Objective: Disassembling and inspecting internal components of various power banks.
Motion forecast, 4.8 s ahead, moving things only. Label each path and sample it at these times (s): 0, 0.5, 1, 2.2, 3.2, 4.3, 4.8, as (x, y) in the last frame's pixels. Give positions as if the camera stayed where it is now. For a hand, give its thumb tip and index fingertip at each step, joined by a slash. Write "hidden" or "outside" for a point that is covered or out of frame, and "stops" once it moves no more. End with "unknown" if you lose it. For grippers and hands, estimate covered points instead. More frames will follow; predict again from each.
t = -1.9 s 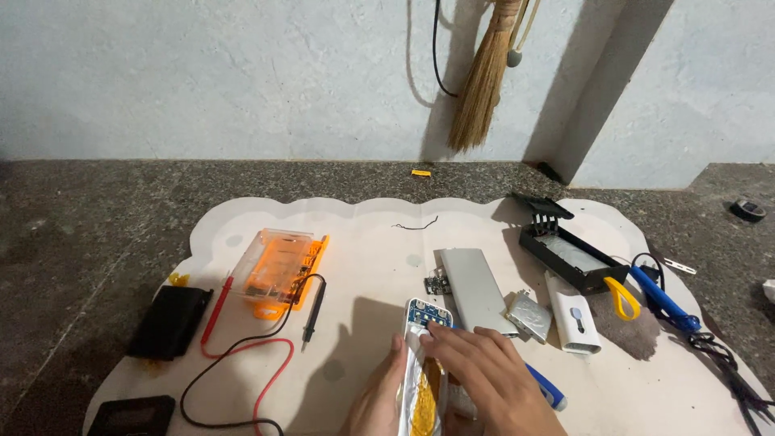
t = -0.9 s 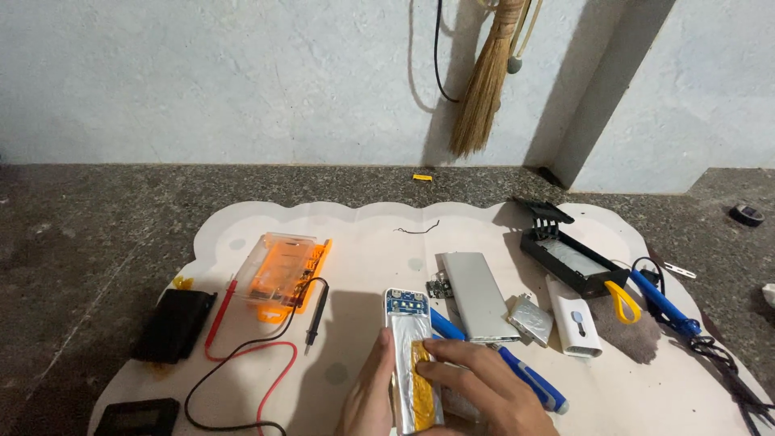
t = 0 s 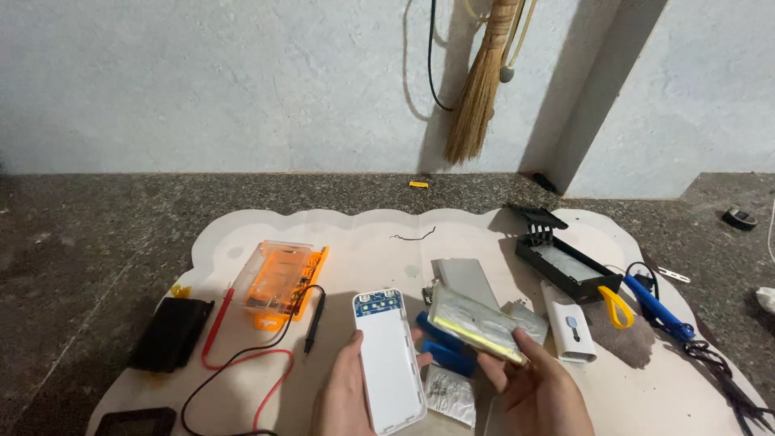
white power bank shell with blue circuit board: (389, 360) (398, 372) (396, 362) (410, 364) (409, 368) (414, 372) (407, 369)
silver pouch battery with yellow tape edges: (476, 325) (438, 347) (438, 359) (420, 377) (414, 380) (420, 385) (414, 381)
left hand: (356, 340)/(395, 319) (365, 346)/(386, 308) (409, 383)/(381, 298) (428, 392)/(384, 302) (422, 382)/(382, 304) (420, 376)/(389, 305) (410, 374)/(387, 305)
right hand: (525, 338)/(503, 337) (474, 370)/(458, 338) (461, 379)/(454, 335) (439, 390)/(439, 362) (433, 390)/(438, 381) (446, 385)/(453, 383) (449, 379)/(452, 374)

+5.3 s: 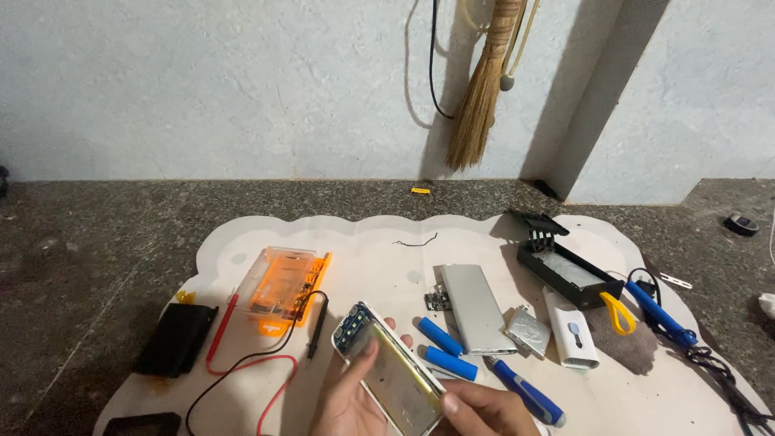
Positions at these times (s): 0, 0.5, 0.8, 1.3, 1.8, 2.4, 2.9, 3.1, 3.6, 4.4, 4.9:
white power bank shell with blue circuit board: (391, 372) (391, 377) (392, 376) (395, 376) (395, 375) (390, 372) (391, 372) (390, 373) (390, 376) (424, 390) (434, 396)
silver pouch battery with yellow tape edges: (398, 383) (398, 386) (398, 386) (401, 386) (402, 384) (396, 381) (398, 381) (397, 382) (397, 384) (421, 403) (431, 408)
left hand: (371, 353)/(375, 319) (383, 363)/(379, 332) (387, 363)/(389, 336) (383, 359)/(388, 333) (382, 355)/(388, 333) (382, 359)/(380, 331) (381, 355)/(383, 331) (392, 361)/(387, 327) (387, 361)/(391, 337) (438, 407)/(432, 366) (453, 411)/(432, 351)
right hand: (447, 397)/(428, 387) (436, 398)/(426, 383) (437, 398)/(427, 384) (439, 395)/(431, 388) (438, 394)/(432, 392) (427, 411)/(420, 389) (433, 404)/(424, 388) (433, 404)/(424, 386) (433, 404)/(423, 390) (448, 401)/(455, 378) (459, 394)/(461, 391)

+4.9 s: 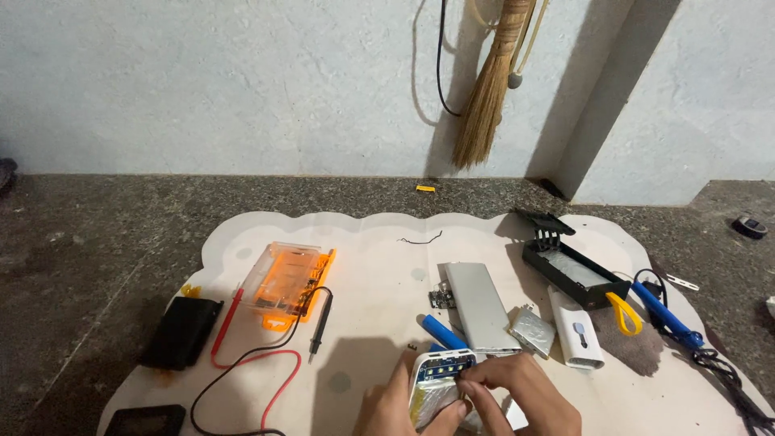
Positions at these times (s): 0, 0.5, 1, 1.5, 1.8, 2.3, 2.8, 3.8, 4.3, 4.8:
left hand: (457, 408)/(437, 348) (457, 400)/(442, 360) (457, 404)/(441, 359) (451, 405)/(452, 362) (451, 408)/(450, 357) (450, 405)/(439, 353) (460, 408)/(431, 357) (464, 409)/(426, 351) (457, 406)/(421, 356) (447, 402)/(418, 352)
right hand: (464, 392)/(466, 388) (461, 382)/(466, 385) (463, 386)/(463, 385) (457, 385)/(462, 385) (459, 385)/(462, 388) (451, 395)/(457, 366) (457, 397)/(453, 374) (461, 393)/(456, 389) (456, 393)/(446, 387) (445, 394)/(437, 375)

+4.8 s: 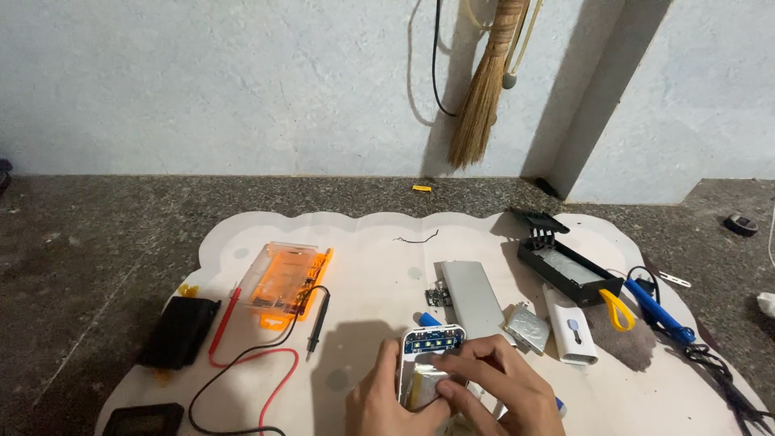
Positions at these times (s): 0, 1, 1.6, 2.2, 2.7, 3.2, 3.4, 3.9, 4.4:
white power bank shell with blue circuit board: (430, 379) (430, 378) (430, 380) (433, 380) (431, 383) (423, 384) (412, 378) (405, 370) (403, 369)
silver pouch battery with yellow tape edges: (430, 395) (427, 393) (426, 394) (426, 394) (430, 396) (426, 396) (416, 389) (409, 381) (405, 380)
left hand: (443, 399)/(414, 349) (442, 399)/(413, 343) (441, 399)/(413, 346) (441, 398)/(414, 346) (458, 402)/(425, 351) (451, 392)/(427, 344) (430, 368)/(416, 341) (421, 374)/(406, 338) (412, 363)/(404, 340)
right hand: (441, 391)/(433, 371) (443, 386)/(430, 381) (447, 388)/(416, 374) (446, 394)/(416, 376) (451, 390)/(454, 379) (477, 366)/(480, 356) (442, 384)/(432, 379) (435, 392)/(425, 375) (428, 411)/(417, 377)

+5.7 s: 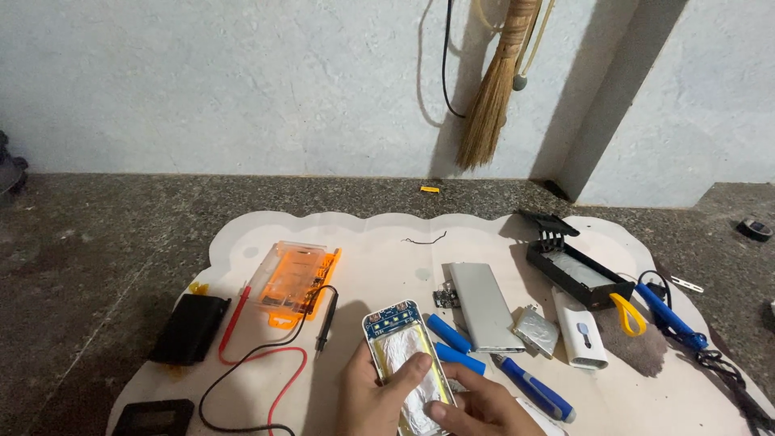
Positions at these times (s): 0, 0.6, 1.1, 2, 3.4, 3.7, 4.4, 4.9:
white power bank shell with blue circuit board: (409, 371) (417, 369) (443, 385) (452, 394) (444, 390) (441, 387) (448, 387) (424, 384)
silver pouch battery with yellow tape edges: (412, 380) (419, 379) (443, 396) (450, 404) (444, 401) (440, 398) (448, 400) (425, 395)
left hand: (420, 360)/(409, 340) (421, 370)/(416, 339) (445, 399)/(451, 359) (456, 413)/(467, 362) (451, 412)/(452, 370) (445, 407)/(447, 361) (455, 409)/(447, 360) (429, 388)/(425, 357)
right hand: (436, 404)/(421, 375) (447, 390)/(430, 373) (470, 383)/(483, 346) (475, 380)/(482, 347) (478, 381)/(472, 369) (467, 386)/(466, 372) (476, 381)/(477, 368) (510, 360)/(508, 361)

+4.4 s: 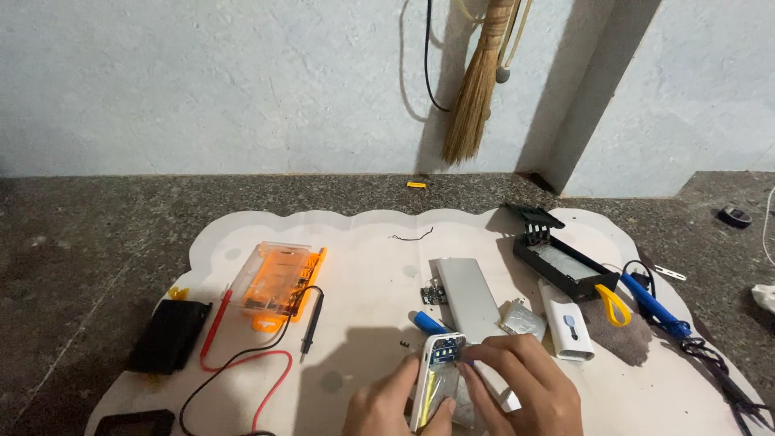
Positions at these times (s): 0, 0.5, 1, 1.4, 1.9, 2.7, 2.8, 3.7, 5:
white power bank shell with blue circuit board: (436, 384) (412, 382) (384, 372) (390, 380) (385, 389) (393, 392) (394, 394) (393, 398) (385, 396)
silver pouch battery with yellow tape edges: (436, 397) (413, 393) (386, 382) (392, 388) (387, 401) (394, 401) (394, 405) (393, 407) (386, 405)
blue and gray handled screwdriver: (520, 385) (520, 385) (520, 385) (533, 418) (545, 400) (443, 366) (439, 367) (436, 370) (434, 373)
left hand: (443, 406)/(435, 357) (417, 386)/(412, 355) (381, 340)/(396, 341) (382, 341)/(399, 353) (395, 365)/(395, 358) (404, 365)/(405, 353) stops
right hand: (464, 377)/(464, 364) (497, 355)/(494, 356) outside/(581, 429) (518, 387)/(512, 364) (555, 353)/(528, 368) (482, 393)/(458, 379) (476, 398)/(453, 384) (472, 401)/(451, 382) (466, 403)/(451, 379)

